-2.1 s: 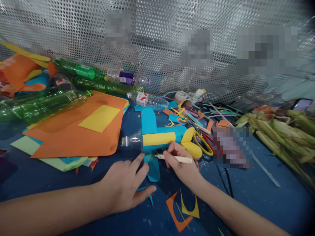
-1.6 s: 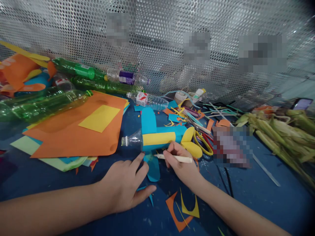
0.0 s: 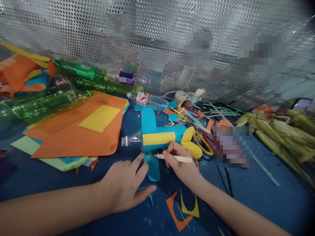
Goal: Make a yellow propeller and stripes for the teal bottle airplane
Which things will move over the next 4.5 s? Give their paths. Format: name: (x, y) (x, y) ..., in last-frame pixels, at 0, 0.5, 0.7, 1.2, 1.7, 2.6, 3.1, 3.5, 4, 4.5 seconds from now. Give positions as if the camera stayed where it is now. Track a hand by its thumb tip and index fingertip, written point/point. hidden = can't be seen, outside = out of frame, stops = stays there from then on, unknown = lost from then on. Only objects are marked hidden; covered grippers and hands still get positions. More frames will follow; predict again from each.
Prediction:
cream marker pen: (174, 158) (174, 158) (175, 158) (175, 157) (174, 158) (175, 162) (170, 163) stops
right hand: (164, 151)/(170, 157) (164, 151)/(170, 157) (165, 151)/(171, 157) (164, 150)/(171, 157) (164, 151)/(170, 157) (164, 153)/(170, 160) (160, 157)/(167, 162) stops

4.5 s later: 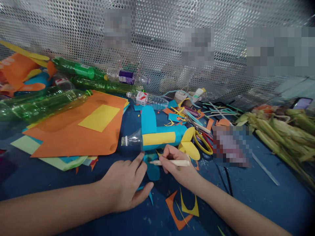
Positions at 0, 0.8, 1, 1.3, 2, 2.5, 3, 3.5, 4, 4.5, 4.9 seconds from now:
right hand: (160, 157)/(166, 162) (160, 155)/(166, 161) (160, 155)/(167, 161) (160, 154)/(167, 160) (163, 151)/(170, 159) (162, 151)/(170, 159) (162, 151)/(170, 159) (163, 150)/(171, 158) stops

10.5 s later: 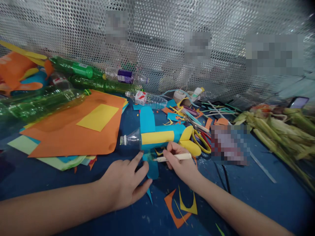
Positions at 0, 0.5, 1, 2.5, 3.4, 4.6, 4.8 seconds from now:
cream marker pen: (173, 157) (173, 157) (174, 157) (173, 157) (176, 156) (182, 172) (183, 186)
left hand: (148, 179)/(148, 164) (148, 179)/(147, 164) (149, 179)/(148, 164) (148, 179)/(147, 165) (148, 179)/(147, 164) (136, 163)/(148, 161) (135, 162)/(146, 156)
right hand: (163, 150)/(170, 157) (163, 150)/(170, 157) (165, 150)/(172, 157) (164, 149)/(171, 157) (166, 149)/(173, 156) (171, 162)/(178, 170) (172, 176)/(174, 182)

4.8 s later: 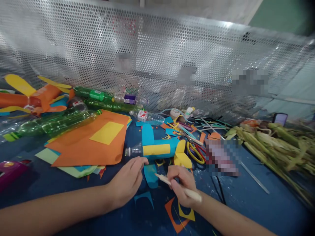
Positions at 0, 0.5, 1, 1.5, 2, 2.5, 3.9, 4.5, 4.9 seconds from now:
cream marker pen: (178, 187) (172, 187) (171, 170) (171, 167) (167, 167) (168, 170) (192, 143) (190, 141) (190, 140)
teal bottle airplane: (157, 150) (158, 150) (159, 156) (159, 156) (159, 156) (159, 156) (154, 146) stops
left hand: (139, 169)/(148, 164) (141, 161)/(147, 154) (147, 165)/(142, 145) (149, 165)/(143, 148) (148, 166)/(143, 149) (148, 165)/(144, 150) (138, 146)/(136, 140) (135, 146)/(136, 138) (135, 147)/(135, 140)
right hand: (169, 179)/(170, 184) (166, 185)/(166, 184) (165, 166)/(165, 163) (165, 161)/(167, 165) (161, 163)/(164, 165) (162, 164)/(165, 167) (185, 136)/(186, 136) (183, 136)/(184, 135) (184, 135)/(185, 134)

